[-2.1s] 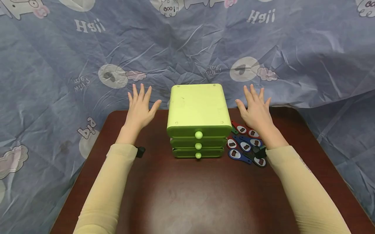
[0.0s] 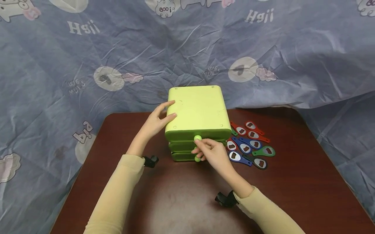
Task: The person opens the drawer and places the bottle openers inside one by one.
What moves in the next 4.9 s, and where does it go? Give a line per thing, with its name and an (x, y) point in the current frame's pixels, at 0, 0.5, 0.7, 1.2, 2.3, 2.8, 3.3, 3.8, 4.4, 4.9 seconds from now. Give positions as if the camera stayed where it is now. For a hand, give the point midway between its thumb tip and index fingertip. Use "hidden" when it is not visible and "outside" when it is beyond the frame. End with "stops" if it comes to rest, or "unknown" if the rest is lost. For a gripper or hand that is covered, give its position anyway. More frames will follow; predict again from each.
green top drawer with round knob: (197, 135) (198, 136) (198, 140) (199, 147) stops
blue bottle opener: (238, 158) (238, 158) (238, 158) (238, 158) (238, 158) (238, 158) (238, 156) (238, 156) (239, 145) (242, 125)
right hand: (198, 142) (198, 143) (198, 150) (199, 164) (208, 176) (241, 157) (242, 157) (241, 155) (245, 144) (247, 122)

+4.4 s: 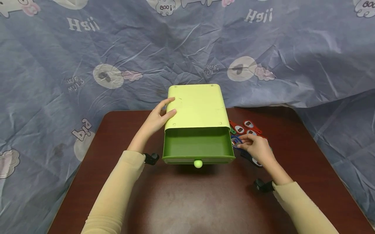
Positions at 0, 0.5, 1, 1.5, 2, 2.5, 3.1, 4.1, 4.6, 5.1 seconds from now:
blue bottle opener: (238, 143) (241, 124) (208, 144) (200, 152) (197, 154) stops
black bottle opener: (253, 159) (253, 159) (253, 159) (253, 159) (253, 159) (253, 159) (253, 159) (254, 161) (256, 138) (227, 128)
right hand: (243, 142) (246, 120) (210, 141) (204, 151) (211, 139) (249, 129) (259, 155) (259, 159) (262, 134) (233, 124)

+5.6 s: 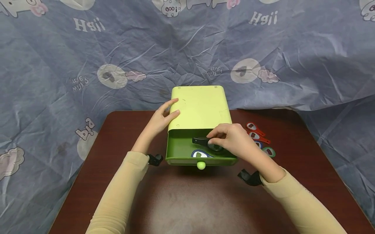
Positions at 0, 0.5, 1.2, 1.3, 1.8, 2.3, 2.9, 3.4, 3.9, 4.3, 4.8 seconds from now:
black bottle opener: (210, 144) (206, 151) stops
green bottle opener: (268, 152) (268, 152) (268, 152) (268, 152) (268, 152) (262, 153) (263, 154) (266, 160) (264, 151) (252, 134) (218, 135)
right hand: (212, 142) (211, 148) (238, 128) (246, 126) (263, 137) (270, 148) (269, 153) (270, 159) (268, 148) (257, 130) (224, 132)

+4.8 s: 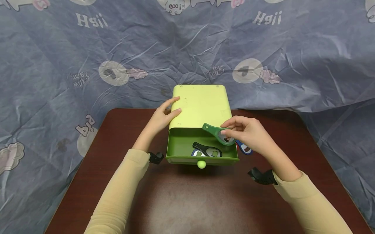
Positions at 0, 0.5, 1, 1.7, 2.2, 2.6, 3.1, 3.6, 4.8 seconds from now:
green bottle opener: (221, 135) (204, 150) (202, 152) stops
blue bottle opener: (254, 144) (254, 144) (254, 144) (254, 144) (254, 144) (254, 144) (253, 143) (254, 143) (253, 123)
right hand: (226, 131) (210, 147) (211, 148) (234, 128) (253, 125) (258, 134) (258, 141) (259, 144) (255, 121)

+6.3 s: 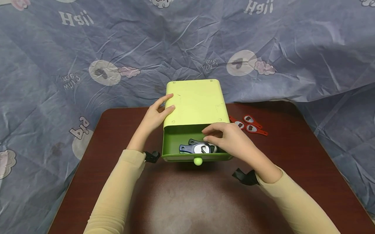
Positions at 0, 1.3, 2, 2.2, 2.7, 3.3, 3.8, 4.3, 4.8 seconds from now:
green top drawer with round knob: (198, 144) (198, 144) (198, 141) (198, 138) (197, 129) stops
green middle drawer with round knob: hidden hidden hidden (189, 142) (189, 142) (189, 142) (189, 142) (196, 139) (196, 143)
right hand: (208, 137) (198, 167) (198, 160) (199, 152) (198, 139) (197, 138) (200, 149) (198, 148) (199, 153)

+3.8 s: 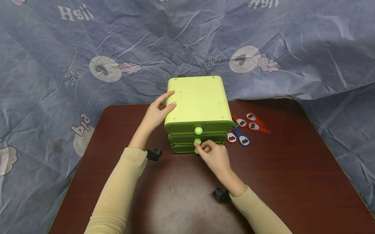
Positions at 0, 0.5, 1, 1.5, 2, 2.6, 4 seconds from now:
green middle drawer with round knob: (197, 138) (197, 138) (198, 142) (198, 148) stops
right hand: (201, 147) (200, 146) (201, 151) (202, 164) (202, 167) (215, 163) (246, 137)

